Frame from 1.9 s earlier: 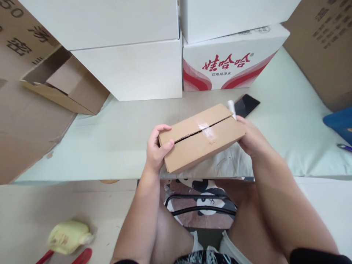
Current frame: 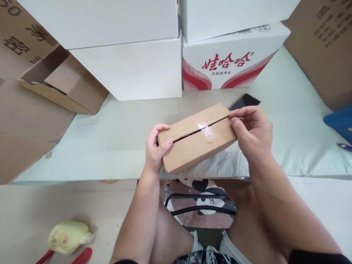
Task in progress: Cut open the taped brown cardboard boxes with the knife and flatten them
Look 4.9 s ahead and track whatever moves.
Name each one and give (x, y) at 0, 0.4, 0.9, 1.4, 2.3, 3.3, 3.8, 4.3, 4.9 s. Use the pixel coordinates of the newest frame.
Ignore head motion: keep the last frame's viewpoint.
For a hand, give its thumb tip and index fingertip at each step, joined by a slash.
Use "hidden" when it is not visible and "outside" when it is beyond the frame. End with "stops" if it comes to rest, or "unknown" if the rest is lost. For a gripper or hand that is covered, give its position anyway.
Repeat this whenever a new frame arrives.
right hand: (232, 119)/(233, 116) (228, 123)/(229, 117) (229, 123)/(228, 120) stops

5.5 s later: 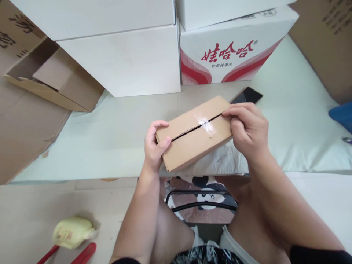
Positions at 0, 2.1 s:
taped brown cardboard box: (195, 133) (194, 141)
left hand: (172, 138)/(166, 127) (124, 142)/(173, 139)
right hand: (234, 119)/(222, 118) (243, 122)/(211, 120)

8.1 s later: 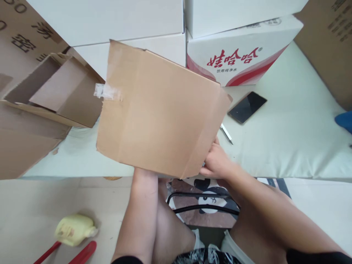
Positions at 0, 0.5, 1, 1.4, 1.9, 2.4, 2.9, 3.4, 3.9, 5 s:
taped brown cardboard box: (161, 110) (153, 107) (185, 87) (194, 85) (207, 87) (222, 68) outside outside (331, 25) (312, 57)
right hand: (192, 163)/(191, 161) (199, 171)/(189, 166) (214, 132)/(227, 118) (228, 126)/(241, 108) (239, 118)/(233, 114) (225, 130)/(215, 121) (275, 111)/(268, 103) (322, 101)/(312, 103) (280, 103)/(287, 90) (272, 115)/(270, 110)

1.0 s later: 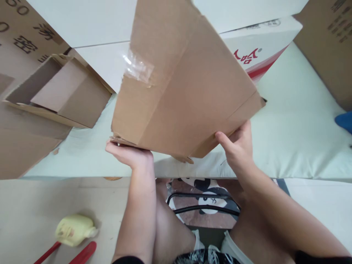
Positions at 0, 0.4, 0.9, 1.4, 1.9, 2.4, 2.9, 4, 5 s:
taped brown cardboard box: (184, 88) (193, 86) (205, 87) (219, 69) outside outside (319, 31) (308, 59) (309, 59)
left hand: (109, 134)/(122, 132) (114, 135)/(121, 142) (124, 124)/(128, 124) (140, 118)/(147, 115) (176, 114)/(176, 120) (188, 117)/(190, 128) (191, 119)/(193, 129) (166, 124)/(175, 131) (178, 120)/(187, 126)
right hand: (214, 132)/(226, 118) (228, 126)/(240, 108) (239, 119)/(232, 114) (225, 130)/(215, 121) (274, 111)/(268, 103) (321, 101)/(312, 103) (280, 103)/(287, 91) (272, 115)/(270, 111) (276, 106)/(295, 92)

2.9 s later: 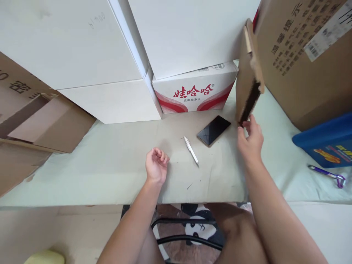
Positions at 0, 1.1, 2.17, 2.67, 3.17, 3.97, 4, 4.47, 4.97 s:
taped brown cardboard box: (249, 77) (251, 95) (257, 92) (256, 83) (254, 85) stops
open brown cardboard box with notched flaps: (47, 126) (47, 126) (47, 126) (47, 126) (47, 126) (58, 129) (60, 129) (83, 131) (155, 165)
left hand: (155, 148)/(158, 156) (133, 153)/(137, 161) (145, 148)/(150, 154) (147, 147)/(151, 154) (125, 154)/(126, 162) (71, 178)/(67, 186) (71, 179)/(67, 186) (30, 199)/(33, 205) (77, 168)/(92, 164)
right hand: (238, 129)/(244, 118) (237, 139)/(237, 134) (242, 129)/(256, 116) (236, 119)/(242, 109) (224, 138)/(224, 126) (42, 147)/(22, 138) (37, 148)/(18, 138) (84, 145)/(90, 144) (177, 174)/(175, 179)

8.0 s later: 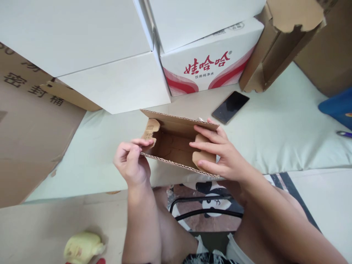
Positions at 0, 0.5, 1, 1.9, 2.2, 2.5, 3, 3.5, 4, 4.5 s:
left hand: (137, 143)/(140, 154) (142, 139)/(145, 141) (146, 139)/(142, 135) (146, 140)/(144, 139) (146, 139)/(144, 139) (146, 139)/(145, 139) stops
right hand: (195, 163)/(188, 147) (220, 143)/(221, 126) (218, 142)/(217, 123) (217, 140)/(215, 125) stops

